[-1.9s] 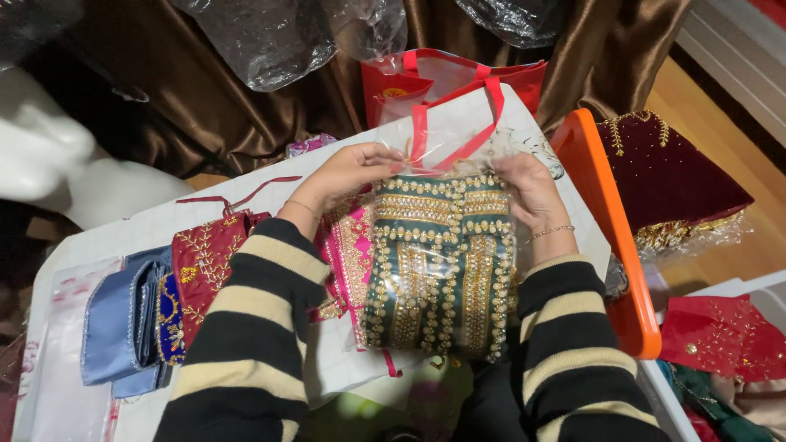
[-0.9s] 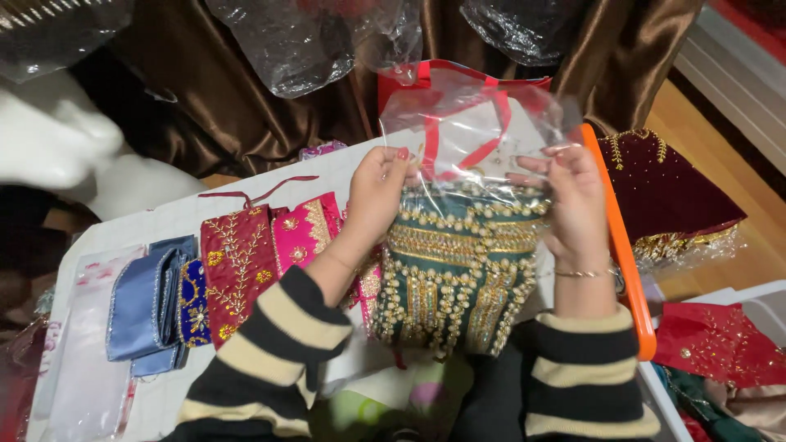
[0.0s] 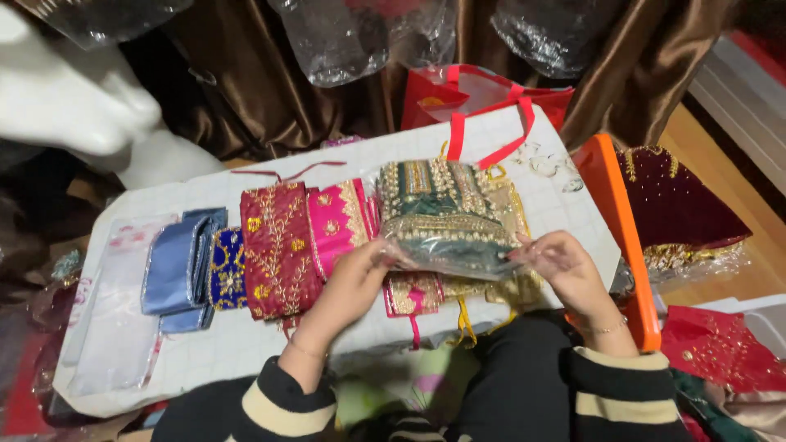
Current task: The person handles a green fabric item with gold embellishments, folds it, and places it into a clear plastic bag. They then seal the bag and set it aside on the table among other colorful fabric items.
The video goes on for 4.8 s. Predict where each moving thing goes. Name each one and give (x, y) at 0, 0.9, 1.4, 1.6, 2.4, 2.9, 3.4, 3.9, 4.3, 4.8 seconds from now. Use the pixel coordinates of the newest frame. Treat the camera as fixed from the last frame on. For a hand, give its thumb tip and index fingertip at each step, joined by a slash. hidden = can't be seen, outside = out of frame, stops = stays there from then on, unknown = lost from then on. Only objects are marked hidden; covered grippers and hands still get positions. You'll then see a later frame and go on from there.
green and gold fabric in clear plastic bag: (442, 215) (439, 246) (444, 241) (444, 236) (445, 231) (447, 229) (437, 219) (440, 217) stops
left hand: (391, 267)/(406, 252) (375, 322)/(388, 318) (389, 291)/(398, 289) (381, 268)/(385, 265) (385, 260)/(383, 261) (461, 316)/(475, 298) (433, 297)/(457, 252) (424, 297)/(448, 253) (431, 296)/(444, 253) (437, 274)/(441, 255)
right hand: (529, 261)/(532, 253) (568, 293)/(562, 291) (562, 262)/(549, 261) (558, 247)/(548, 250) (522, 257)/(522, 259) (514, 241)/(511, 259) (482, 284)/(480, 255) (470, 282)/(458, 248) (464, 267)/(457, 254) (464, 287)/(458, 255)

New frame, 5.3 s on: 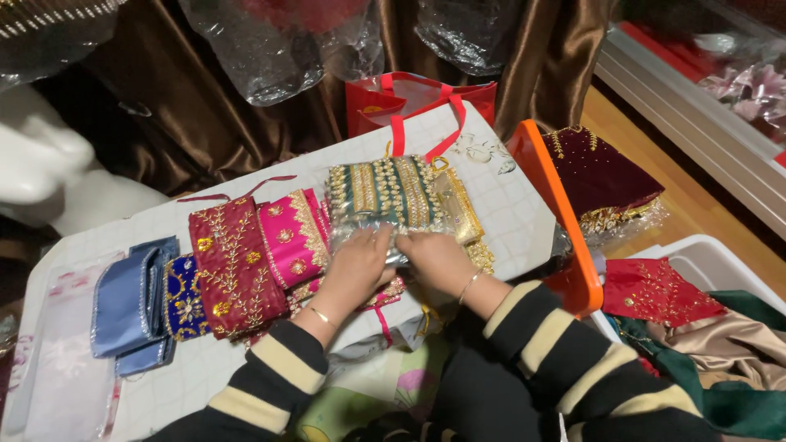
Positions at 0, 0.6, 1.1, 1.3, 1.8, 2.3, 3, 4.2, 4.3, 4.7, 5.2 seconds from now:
green and gold fabric in clear plastic bag: (386, 203) (386, 173) (426, 148) (433, 156) (401, 196) (363, 239) (293, 289) (416, 240) (419, 231) (420, 222) (410, 226)
left hand: (391, 271)/(386, 225) (394, 233)/(394, 227) (391, 200)/(406, 204) (360, 199)/(409, 185) (346, 231)/(379, 223) (303, 291)/(349, 278) (244, 344)/(266, 317) (392, 251)/(340, 231) (393, 236)/(341, 222) (401, 211)/(348, 199) (396, 224)/(355, 208)
right hand: (414, 261)/(402, 242) (445, 197)/(430, 173) (489, 185)/(495, 153) (479, 199)/(488, 178) (461, 274)/(440, 220) (435, 314)/(414, 287) (415, 301)/(377, 266) (468, 262)/(465, 236) (475, 251)/(472, 228) (451, 227)/(466, 202) (458, 225)/(450, 191)

